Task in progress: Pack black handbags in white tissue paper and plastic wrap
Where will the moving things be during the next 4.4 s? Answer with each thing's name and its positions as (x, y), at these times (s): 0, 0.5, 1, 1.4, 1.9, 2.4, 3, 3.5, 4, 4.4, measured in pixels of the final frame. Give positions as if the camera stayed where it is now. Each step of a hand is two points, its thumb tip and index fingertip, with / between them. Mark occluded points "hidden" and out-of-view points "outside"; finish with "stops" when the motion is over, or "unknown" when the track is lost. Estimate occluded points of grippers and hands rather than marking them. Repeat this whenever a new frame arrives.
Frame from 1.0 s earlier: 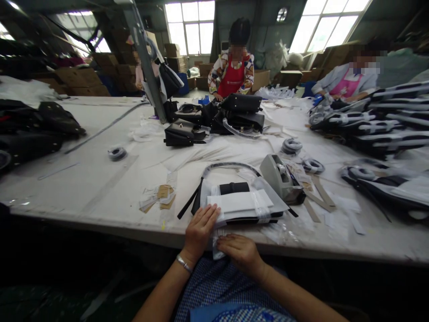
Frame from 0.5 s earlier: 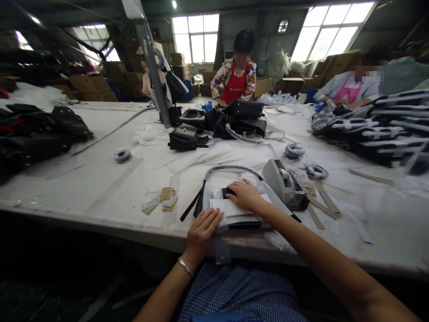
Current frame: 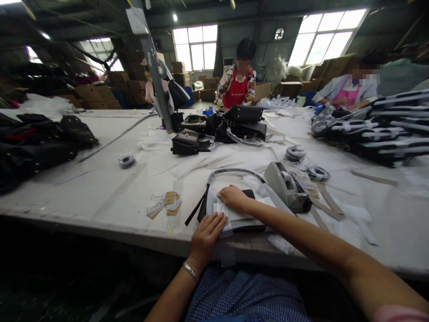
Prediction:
white tissue paper strip: (228, 255) (228, 255) (228, 255) (228, 255) (227, 258) (225, 225) (225, 213) stops
right hand: (218, 197)/(219, 198) (230, 230)/(223, 222) (232, 233)/(225, 231) (240, 257)/(227, 250) (232, 259)/(221, 260) (228, 218)/(223, 221) (221, 211)/(224, 208) (293, 180)/(291, 181) unknown

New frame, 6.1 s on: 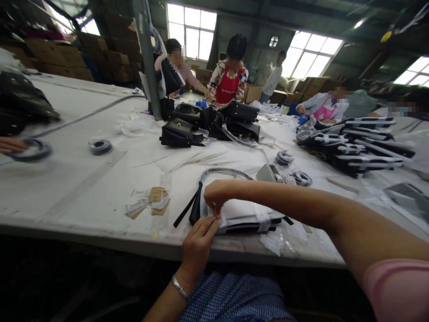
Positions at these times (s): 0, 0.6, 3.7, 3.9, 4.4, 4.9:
black handbag wrapped in white tissue: (237, 213) (237, 213) hidden (235, 211) (234, 226) (228, 222)
coiled strap in white wrapping: (302, 178) (302, 178) (329, 181) (297, 204) (240, 166) (231, 174)
brown cardboard strip: hidden hidden (363, 178) (341, 194) (286, 171) (287, 167)
right hand: (219, 216)/(218, 209) (214, 183)/(216, 179) (327, 182)/(322, 186) (310, 205)/(301, 212) (237, 176)/(225, 177) (251, 165)/(229, 175)

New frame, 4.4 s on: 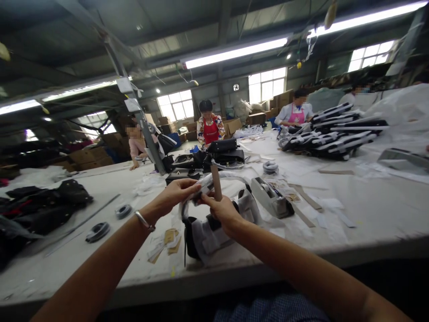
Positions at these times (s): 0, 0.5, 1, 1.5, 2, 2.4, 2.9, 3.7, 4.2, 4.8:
coiled strap in white wrapping: (205, 188) (202, 195) (203, 194) (207, 194) (208, 197) (208, 198) (202, 199) (205, 198) (209, 201) (204, 200)
brown cardboard strip: (217, 182) (213, 179) (216, 205) (212, 204) (214, 207) (219, 211) (246, 210) (294, 206) (214, 207) (215, 215)
left hand: (203, 185)/(205, 187) (205, 188)/(208, 183) (202, 189)/(204, 181) (205, 192)/(205, 183) (204, 193)/(206, 185) (205, 194)/(207, 186) (200, 194)/(200, 185) (201, 194)/(199, 185) (205, 198)/(205, 188) (205, 201)/(207, 189)
right hand: (201, 194)/(202, 198) (209, 185)/(202, 196) (221, 209)/(209, 229) (216, 203)/(212, 209) (205, 197)/(206, 203) (208, 199)/(215, 206) (252, 213)/(257, 216) (301, 214)/(299, 216) (213, 208)/(215, 219) (206, 190)/(204, 195)

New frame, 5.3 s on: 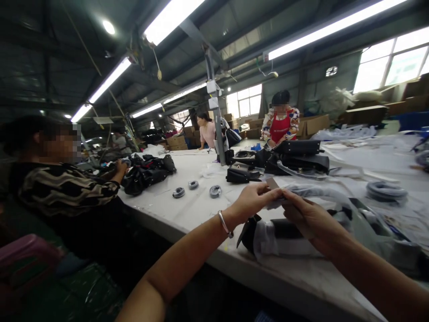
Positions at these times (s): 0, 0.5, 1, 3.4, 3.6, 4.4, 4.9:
black handbag wrapped in white tissue: (295, 236) (295, 234) (292, 236) (293, 232) (285, 237) (292, 223) (296, 217)
coiled strap in white wrapping: (278, 197) (279, 192) (284, 192) hidden (286, 192) (277, 175) (282, 188)
brown cardboard strip: (276, 188) (288, 197) (279, 190) hidden hidden hidden hidden
left hand: (284, 190)/(279, 187) (286, 188)/(282, 187) (290, 192)/(284, 192) (289, 209)/(288, 189) (290, 202)/(286, 193) (280, 172)/(272, 172) (285, 184)/(277, 183)
right hand: (281, 191)/(279, 195) (305, 201)/(299, 195) (290, 201)/(287, 193) unknown

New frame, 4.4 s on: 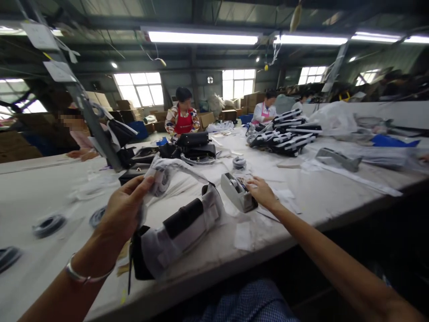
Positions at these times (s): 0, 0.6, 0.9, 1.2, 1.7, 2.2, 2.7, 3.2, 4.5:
black handbag wrapped in white tissue: (181, 231) (185, 220) (186, 220) (186, 220) (184, 227) (177, 238) (179, 240) (181, 243) (173, 230)
coiled strap in white wrapping: (159, 180) (169, 196) (170, 193) (171, 194) (172, 192) (188, 188) (183, 191) (189, 196) (177, 206)
piece of clear tape: hidden hidden (251, 200) (249, 204) (249, 202) (185, 200) (187, 201) (192, 196) hidden
left hand: (157, 177)/(155, 176) (168, 189)/(166, 187) (170, 187)/(168, 184) (173, 189)/(171, 186) (174, 193)/(172, 189) (182, 200)/(180, 193) (181, 209)/(176, 200) (183, 209)/(181, 201) (110, 223)/(112, 222)
right hand: (248, 184)/(246, 184) (244, 180)/(243, 186) (249, 198)/(251, 202) (248, 201)/(250, 205) (249, 202)/(249, 205) (184, 200)/(186, 208) (189, 209)/(187, 217) (196, 211)/(185, 206) (181, 209)/(180, 202)

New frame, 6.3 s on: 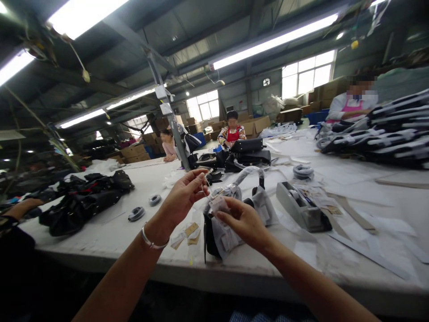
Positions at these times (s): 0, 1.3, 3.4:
small paper hang tag with string: (218, 205) (231, 206) (200, 203)
left hand: (207, 175)/(208, 171) (225, 192)/(227, 187) (199, 204)/(199, 193)
right hand: (216, 213)/(214, 201) (237, 206)/(233, 209) (200, 212)/(203, 192)

